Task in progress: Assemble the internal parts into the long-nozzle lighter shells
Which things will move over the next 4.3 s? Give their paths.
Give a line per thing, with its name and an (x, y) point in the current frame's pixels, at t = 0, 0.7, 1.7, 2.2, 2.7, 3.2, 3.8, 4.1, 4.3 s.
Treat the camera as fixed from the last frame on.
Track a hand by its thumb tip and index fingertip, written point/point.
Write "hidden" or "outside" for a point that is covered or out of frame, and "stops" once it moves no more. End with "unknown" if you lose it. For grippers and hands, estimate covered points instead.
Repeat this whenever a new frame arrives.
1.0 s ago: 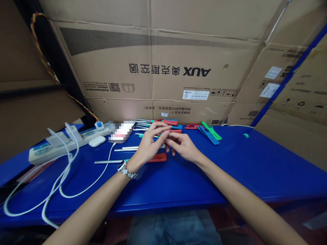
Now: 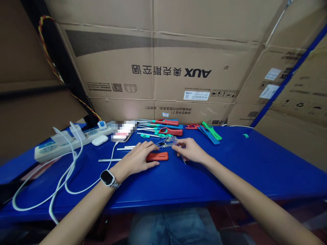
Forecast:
red long-nozzle lighter: (151, 157) (162, 145) (162, 133) (162, 116) (161, 118) (162, 120) (164, 121) stops
small screwdriver with clear and red handle: (177, 144) hidden (175, 159) stops
left hand: (159, 162)/(159, 152) (165, 150)/(170, 142) (152, 135)/(155, 131) (152, 116)/(157, 114) (152, 119)/(157, 118) (160, 125)/(158, 117) stops
right hand: (171, 146)/(175, 151) (170, 151)/(166, 144) (181, 130)/(180, 137) (173, 117)/(170, 116) (170, 124)/(169, 122) (171, 123)/(171, 122) (175, 122)/(175, 122) (175, 126)/(174, 123) (177, 126)/(176, 123)

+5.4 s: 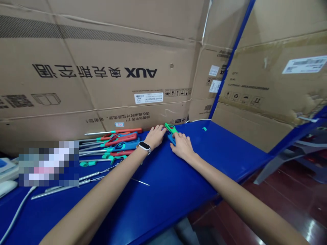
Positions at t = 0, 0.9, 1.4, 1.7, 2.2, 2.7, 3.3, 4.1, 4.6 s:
blue lighter shell half: (172, 139) (111, 186) (107, 184) (105, 173) (110, 185) (114, 176) (117, 168) (120, 178) (119, 176)
blue lighter shell half: (173, 142) (97, 201) (84, 214) (88, 213) stops
left hand: (162, 136)/(167, 132) (107, 198)/(107, 185) (100, 184)/(105, 186) (89, 178)/(92, 183) (100, 185)/(104, 183) (108, 184)/(116, 175) (113, 169)/(117, 168) (113, 180)/(110, 179) (114, 175)/(112, 177)
right hand: (172, 143)/(173, 139) (121, 193)/(112, 185) (115, 179)/(112, 179) (118, 185)/(124, 174) (111, 184)/(115, 180) (114, 171)/(122, 170) (118, 162)/(123, 162) (119, 175)/(120, 173) (120, 177)/(116, 164)

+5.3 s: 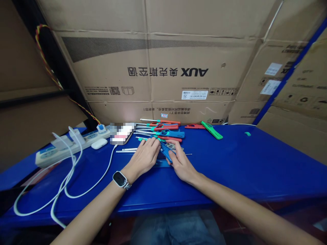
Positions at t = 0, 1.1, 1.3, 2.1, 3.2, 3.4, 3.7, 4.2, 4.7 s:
blue lighter shell half: (166, 150) (164, 140) (166, 139) (163, 138) (165, 140) (164, 140) (164, 140) (163, 138) (173, 135)
left hand: (160, 147)/(159, 151) (164, 144)/(163, 144) (164, 143)/(164, 145) (162, 145)/(163, 146) (160, 145)/(160, 145) (162, 145)/(163, 145) (162, 144)/(162, 147) (160, 143)/(161, 145) (158, 150)/(159, 154)
right hand: (169, 151)/(165, 143) (167, 150)/(168, 135) (167, 151)/(168, 136) (168, 153)/(167, 136) (170, 151)/(168, 134) (169, 151)/(167, 135) (168, 155)/(165, 136) (168, 151)/(167, 133) (178, 144)/(174, 134)

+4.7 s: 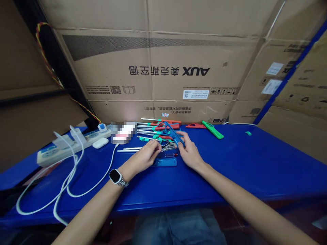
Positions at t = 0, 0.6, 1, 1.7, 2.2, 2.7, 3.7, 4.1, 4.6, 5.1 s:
blue lighter shell half: (174, 135) (180, 136) (171, 132) (170, 129) (171, 127) (164, 134) hidden hidden hidden hidden
metal nozzle with wired lighter internals: hidden hidden hidden (158, 148) (158, 148) (155, 141) (156, 137) (155, 141) (153, 146) (158, 148)
left hand: (160, 150)/(160, 153) (160, 146)/(161, 148) (164, 136)/(165, 136) (160, 140)/(162, 137) (158, 142)/(161, 143) (153, 144)/(155, 143) (153, 137)/(154, 137) (152, 142)/(152, 143) (150, 148)/(150, 146) (158, 153)/(159, 154)
right hand: (179, 143)/(175, 134) (184, 135)/(182, 134) (179, 139)/(176, 137) (175, 136)/(175, 137) (175, 132)/(172, 131) (172, 141)/(174, 133) (168, 141)/(169, 144) (165, 151)/(166, 149) (161, 156)/(166, 157) (159, 154)/(167, 155)

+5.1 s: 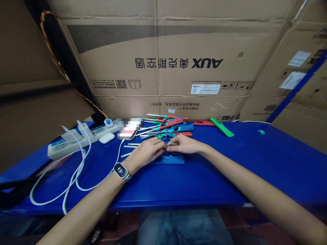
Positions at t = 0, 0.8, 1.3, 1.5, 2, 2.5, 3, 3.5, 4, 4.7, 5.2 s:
metal nozzle with wired lighter internals: (165, 144) (163, 149) (164, 148) (165, 147) (165, 147) (165, 146) (165, 147) (160, 149) (163, 147) (164, 148) (159, 151)
left hand: (164, 150)/(165, 151) (161, 150)/(161, 152) (164, 150)/(164, 151) (164, 149)/(163, 151) (164, 148)/(164, 150) (164, 146)/(162, 148) (164, 145)/(163, 148) (158, 151)/(158, 146) (161, 152)/(160, 146) (160, 148)/(158, 146) (165, 138)/(166, 137)
right hand: (165, 150)/(174, 152) (172, 155)/(174, 157) (172, 150)/(171, 151) (171, 149)/(171, 148) (172, 148)/(173, 148) (172, 142)/(172, 143) (170, 146)/(171, 146) (170, 151)/(169, 151) (175, 145)/(173, 146) (174, 151)/(174, 151) (182, 137)/(181, 136)

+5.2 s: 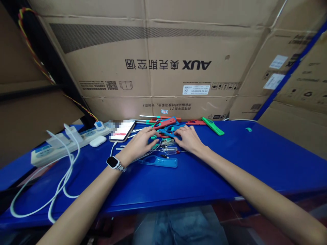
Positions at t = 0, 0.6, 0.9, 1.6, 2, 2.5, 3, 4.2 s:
blue lighter shell half: (166, 133) (165, 133) (163, 142) (153, 133) (155, 139) (163, 165) (162, 163) (158, 165)
blue lighter shell half: (159, 161) (159, 161) (159, 161) (157, 161) (168, 145) (164, 134) (162, 135) (162, 135)
left hand: (158, 140)/(159, 138) (159, 138)/(162, 128) (157, 148)/(158, 139) (144, 137)/(141, 132) (146, 141)/(144, 136) (159, 174)/(153, 163) (159, 169)/(154, 162) (155, 162)/(154, 163)
right hand: (175, 137)/(175, 137) (174, 134)/(167, 133) (168, 143)/(166, 140) (161, 168)/(164, 158) (168, 149)/(169, 143) (164, 137)/(164, 130) (167, 158)/(168, 159) (163, 163)/(163, 163)

